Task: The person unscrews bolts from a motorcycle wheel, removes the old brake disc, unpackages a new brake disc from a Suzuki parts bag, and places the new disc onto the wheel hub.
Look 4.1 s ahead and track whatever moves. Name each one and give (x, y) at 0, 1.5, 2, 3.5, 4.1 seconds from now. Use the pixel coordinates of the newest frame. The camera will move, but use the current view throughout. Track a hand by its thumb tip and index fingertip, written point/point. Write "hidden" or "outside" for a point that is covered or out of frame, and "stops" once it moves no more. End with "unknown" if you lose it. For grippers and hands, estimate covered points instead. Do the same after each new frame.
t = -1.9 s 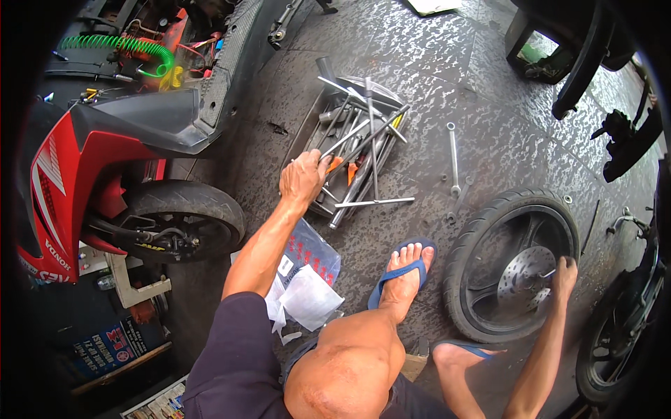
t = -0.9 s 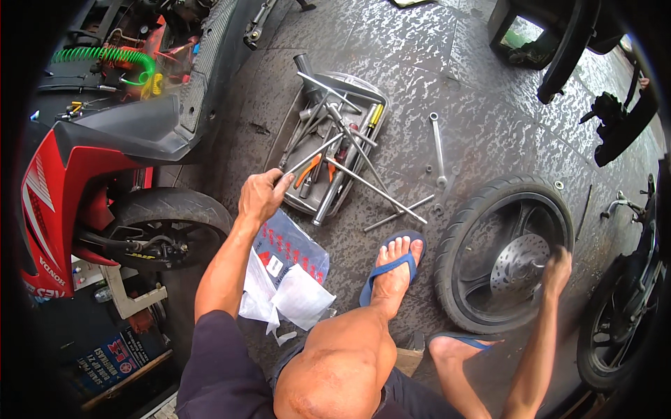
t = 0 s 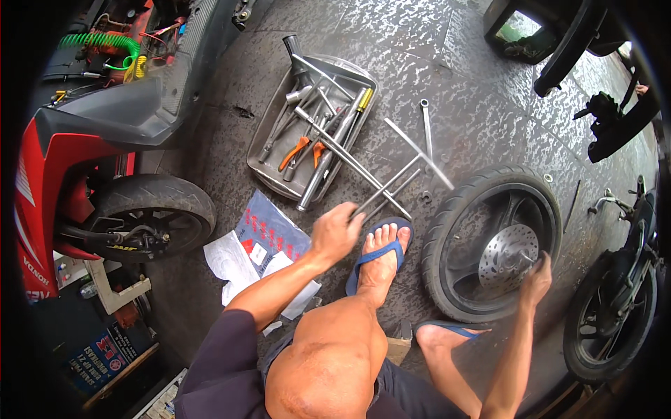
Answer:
large T-handle socket wrench: (394, 179) (445, 151) stops
slim T-handle socket wrench: (351, 159) (307, 118) (316, 112) (300, 132) (300, 132)
small metal hex key: (532, 263) (536, 247) (523, 268) (522, 252) (521, 252)
left hand: (364, 213)/(359, 211) (304, 128)/(302, 137) (322, 117)/(311, 118) (445, 203)/(437, 198) (440, 219)/(433, 203)
right hand: (540, 261)/(544, 251) (542, 236)/(549, 229) (526, 271)/(526, 277) (528, 250)/(533, 237) (533, 256)/(527, 245)

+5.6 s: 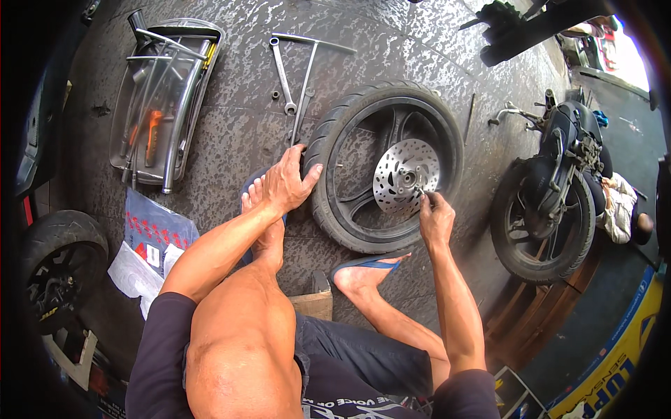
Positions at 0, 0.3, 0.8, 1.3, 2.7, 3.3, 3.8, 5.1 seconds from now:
small metal hex key: (421, 192) (422, 191) (407, 188) (430, 186) (413, 200) (427, 193) (406, 169) (436, 182)
right hand: (426, 195)/(427, 193) (426, 193)/(426, 195) (408, 180)/(411, 176) (443, 172)/(448, 169) (400, 205)/(422, 191) (441, 193)/(441, 190) (410, 170)/(417, 161) (442, 166)/(442, 166)

